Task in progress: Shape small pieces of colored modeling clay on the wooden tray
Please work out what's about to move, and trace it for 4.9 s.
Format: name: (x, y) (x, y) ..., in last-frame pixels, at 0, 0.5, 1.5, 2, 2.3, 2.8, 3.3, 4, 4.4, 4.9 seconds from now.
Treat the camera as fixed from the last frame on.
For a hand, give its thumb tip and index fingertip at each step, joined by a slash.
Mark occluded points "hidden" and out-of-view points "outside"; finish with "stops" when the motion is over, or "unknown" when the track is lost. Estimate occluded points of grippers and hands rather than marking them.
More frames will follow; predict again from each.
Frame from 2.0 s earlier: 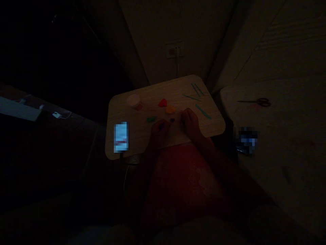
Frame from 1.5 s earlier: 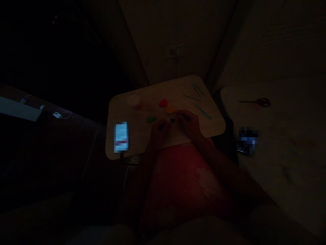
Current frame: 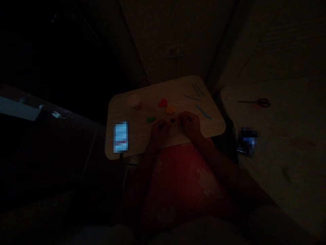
left hand: (170, 123)/(168, 129) (170, 123)/(168, 129) (170, 123)/(168, 129) (170, 123)/(168, 129) (171, 123)/(168, 129) (170, 123)/(168, 129) (172, 123)/(171, 122) stops
right hand: (180, 113)/(179, 121) (178, 115)/(180, 114) (174, 119)/(176, 118) (177, 115)/(174, 115) (174, 118)/(174, 117) (177, 115)/(175, 116) (177, 117)/(176, 114) (175, 121)/(171, 121) (175, 121)/(170, 122) (180, 117)/(174, 117)

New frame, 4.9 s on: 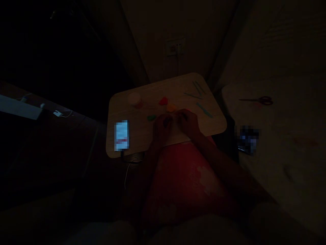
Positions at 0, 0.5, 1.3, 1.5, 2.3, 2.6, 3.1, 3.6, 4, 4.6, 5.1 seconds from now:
left hand: (171, 122)/(172, 118) (171, 121)/(170, 117) (168, 119)/(167, 117) (167, 119)/(163, 117) (167, 118)/(167, 127) (170, 120)/(169, 128) (171, 119)/(168, 130) (163, 116)/(162, 127) stops
right hand: (180, 115)/(175, 115) (175, 121)/(169, 116) (173, 121)/(169, 114) (173, 120)/(169, 116) (169, 124)/(168, 121) (170, 125)/(167, 124) (171, 122)/(170, 124) (177, 116)/(175, 122) (183, 113)/(176, 106) (175, 117)/(178, 121) (180, 115)/(172, 112)

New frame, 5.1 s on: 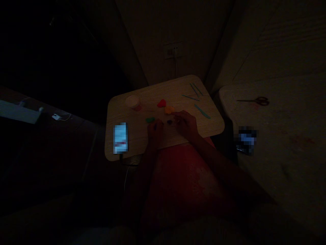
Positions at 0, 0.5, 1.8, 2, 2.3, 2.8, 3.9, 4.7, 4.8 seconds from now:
right hand: (179, 117)/(171, 114) (177, 116)/(175, 123) (177, 117)/(174, 113) (177, 117)/(173, 116) (175, 119)/(176, 119) (176, 117)/(173, 119) (177, 117)/(174, 115) (179, 114)/(178, 125) (178, 114)/(177, 125)

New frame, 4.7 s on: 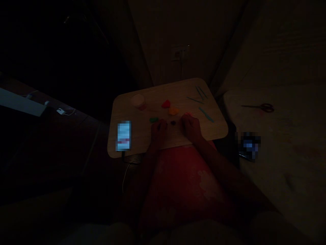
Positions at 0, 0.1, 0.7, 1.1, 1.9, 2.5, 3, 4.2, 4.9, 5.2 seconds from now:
right hand: (183, 115)/(181, 126) (183, 115)/(181, 126) (177, 121)/(175, 121) (179, 118)/(181, 128) (175, 122)/(174, 122) (181, 117)/(179, 124) (180, 118)/(176, 117) (179, 119)/(175, 115) (178, 119)/(179, 123) (180, 118)/(176, 116)

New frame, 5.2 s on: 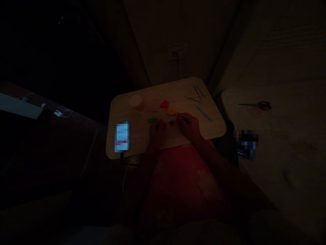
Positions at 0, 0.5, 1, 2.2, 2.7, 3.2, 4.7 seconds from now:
right hand: (179, 118)/(174, 115) (175, 120)/(175, 120) (181, 115)/(178, 122) (178, 117)/(178, 110) (178, 118)/(176, 115) (179, 117)/(176, 114) (179, 117)/(179, 117)

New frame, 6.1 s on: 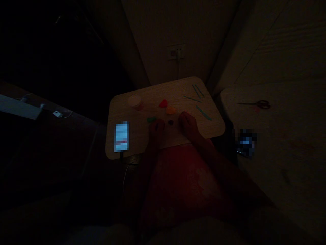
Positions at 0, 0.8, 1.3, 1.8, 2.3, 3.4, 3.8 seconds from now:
right hand: (179, 114)/(180, 123) (179, 115)/(181, 123) (178, 117)/(177, 116) (178, 116)/(175, 117) (178, 116)/(180, 123) (183, 112)/(182, 125) (177, 117)/(176, 117)

